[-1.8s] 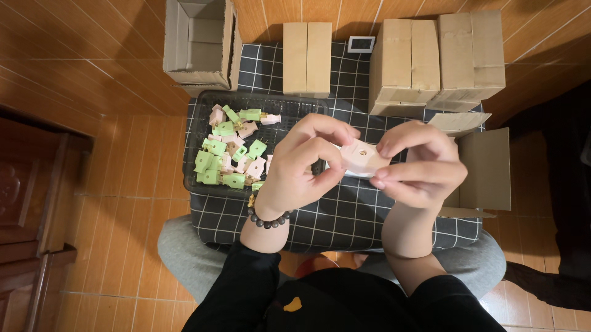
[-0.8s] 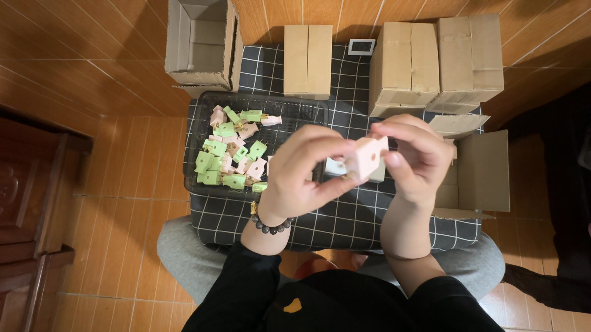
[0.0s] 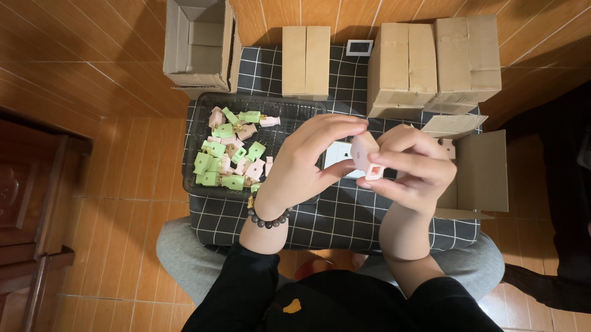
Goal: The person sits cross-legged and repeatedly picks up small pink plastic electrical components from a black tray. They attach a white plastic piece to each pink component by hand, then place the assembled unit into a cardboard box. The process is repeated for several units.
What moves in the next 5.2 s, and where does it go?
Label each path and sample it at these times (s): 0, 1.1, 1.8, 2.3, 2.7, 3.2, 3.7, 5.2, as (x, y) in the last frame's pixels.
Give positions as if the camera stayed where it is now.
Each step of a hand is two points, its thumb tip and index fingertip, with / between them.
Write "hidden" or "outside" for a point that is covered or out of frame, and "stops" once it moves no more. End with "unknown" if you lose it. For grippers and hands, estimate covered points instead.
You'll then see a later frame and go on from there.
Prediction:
pink electrical plug: (367, 155) (361, 162) (363, 161) (367, 161) (365, 162) (358, 168) (359, 159) (370, 148)
left hand: (364, 163)/(363, 129) (366, 180)/(367, 157) (361, 172)/(362, 140) (358, 171)/(371, 139) (361, 170)/(362, 137) (359, 191)/(353, 148) (352, 165)/(355, 149) (359, 165)/(357, 134)
right hand: (361, 178)/(375, 157) (360, 157)/(351, 133) (364, 177)/(374, 146) (359, 176)/(383, 152) (366, 178)/(384, 150) (374, 186)/(373, 154) (362, 167)/(378, 144) (373, 153)/(382, 122)

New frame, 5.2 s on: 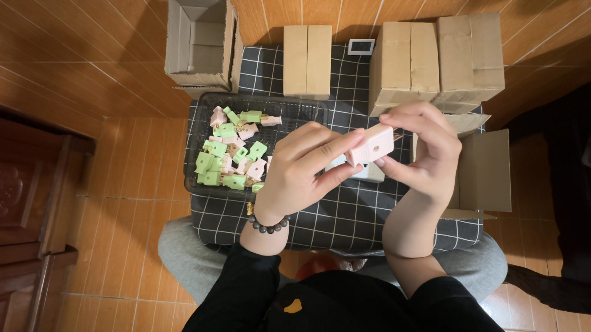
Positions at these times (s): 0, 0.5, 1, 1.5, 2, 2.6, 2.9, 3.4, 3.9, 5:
pink electrical plug: (372, 146) (361, 146) (373, 152) (373, 154) (361, 159) (339, 145) (344, 146) (353, 148) (362, 151) (368, 155)
left hand: (361, 163)/(359, 132) (373, 168)/(374, 144) (362, 168)/(357, 136) (355, 157)/(363, 140) (349, 172)/(352, 145) (333, 150)/(336, 140) (351, 146)/(348, 148) (348, 155)/(348, 148) (349, 149)/(370, 157) (358, 153)/(362, 148)
right hand: (375, 151)/(383, 120) (365, 157)/(358, 120) (379, 167)/(384, 129) (383, 156)/(384, 136) (364, 169)/(375, 158) (348, 174)/(373, 136) (351, 176)/(375, 135) (351, 170)/(372, 138) stops

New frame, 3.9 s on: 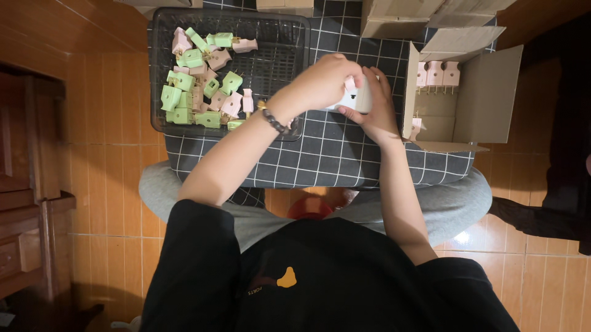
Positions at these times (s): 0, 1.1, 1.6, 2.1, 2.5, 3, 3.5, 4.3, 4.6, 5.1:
pink electrical plug: (351, 84) (358, 90) (349, 118) (339, 153) (454, 106) (430, 133) (423, 139) (423, 139) hidden hidden
pink electrical plug: (248, 101) (248, 101) (248, 101) (248, 101) (248, 101) (248, 101) (248, 101) (280, 108) (313, 114) (343, 80)
left hand: (335, 81)/(358, 90) (347, 87)/(351, 81) (357, 107)/(356, 87) (339, 160)/(348, 143) (320, 185)/(323, 167) (318, 182)/(322, 172) (314, 180)/(319, 175) (257, 96)/(254, 91) (297, 106)/(304, 101) (312, 96)/(315, 67)
right hand: (339, 108)/(362, 70) (339, 103)/(361, 66) (337, 113)/(362, 72) (346, 162)/(348, 143) (466, 108)/(467, 101) (436, 131)/(436, 112) (323, 171)/(328, 172) (319, 172)/(323, 172) (325, 148)/(353, 77) (367, 89)/(379, 56)

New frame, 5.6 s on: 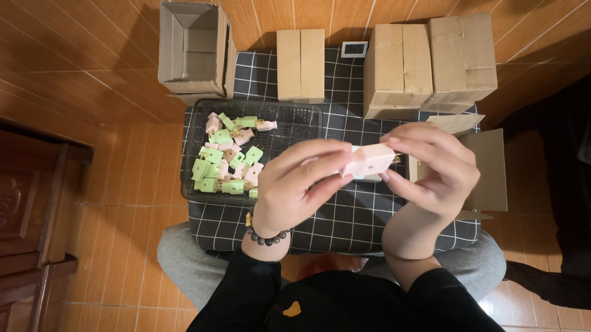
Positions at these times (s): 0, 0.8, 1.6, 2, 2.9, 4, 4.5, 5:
left hand: (348, 175)/(348, 156) (351, 160)/(351, 140) (355, 157)/(359, 136) (343, 160)/(344, 139) (367, 177)/(360, 143) (352, 171)/(343, 141) (356, 168)/(360, 153) (360, 194)/(347, 153)
right hand: (382, 165)/(392, 143) (378, 186)/(389, 161) (362, 188)/(376, 162) (383, 177)/(393, 144) (359, 171)/(361, 135) (379, 160)/(377, 134) (369, 148)/(362, 127) (391, 181)/(385, 165)

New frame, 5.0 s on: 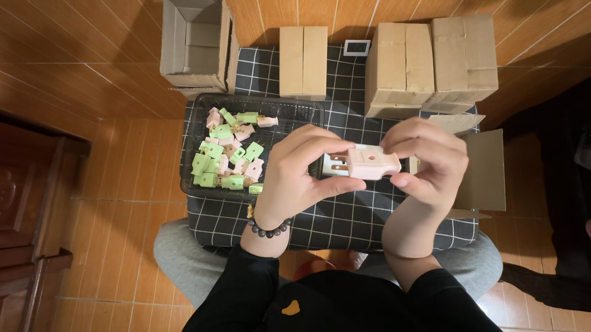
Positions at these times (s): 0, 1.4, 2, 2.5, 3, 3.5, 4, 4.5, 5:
pink electrical plug: (371, 163) (371, 166) (353, 153) (364, 169) (366, 160) (364, 161) (373, 159) (359, 159) (367, 156)
left hand: (364, 188)/(351, 148) (361, 182)/(361, 164) (340, 168)/(348, 140) (360, 169)/(375, 139) (346, 164)/(345, 138) (352, 158)/(359, 135) (354, 178)/(349, 145) (362, 182)/(360, 160) (360, 177)/(360, 158)
right hand: (395, 176)/(388, 161) (383, 149)/(370, 170) (376, 170)/(379, 145) (364, 181)/(386, 159) (373, 173)/(388, 139) (363, 181)/(377, 154) (381, 179)/(392, 138) (359, 164)/(363, 130) (372, 160)/(377, 129)

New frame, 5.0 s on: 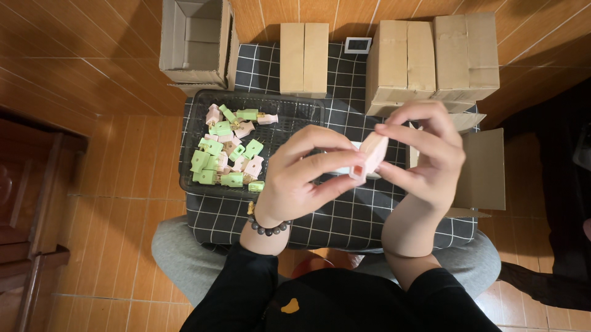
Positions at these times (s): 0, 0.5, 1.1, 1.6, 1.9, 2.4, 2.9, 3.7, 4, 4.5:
pink electrical plug: (369, 155) (377, 164) (372, 157) (382, 158) (381, 156) (371, 154) (340, 149) hidden hidden (357, 154)
left hand: (362, 175)/(362, 156) (361, 179)/(351, 148) (349, 156)/(354, 139) (361, 165)/(363, 134) (363, 174)/(361, 145) (358, 167)/(363, 149) (336, 153)/(337, 145) (348, 154)/(348, 157) (346, 156)/(344, 154) (360, 154)/(362, 159)
right hand: (374, 159)/(379, 128) (393, 188)/(390, 141) (380, 172)/(394, 146) (383, 187)/(405, 141) (392, 178)/(394, 141) (370, 166)/(392, 139) (329, 174)/(354, 122) (349, 168)/(366, 140) stops

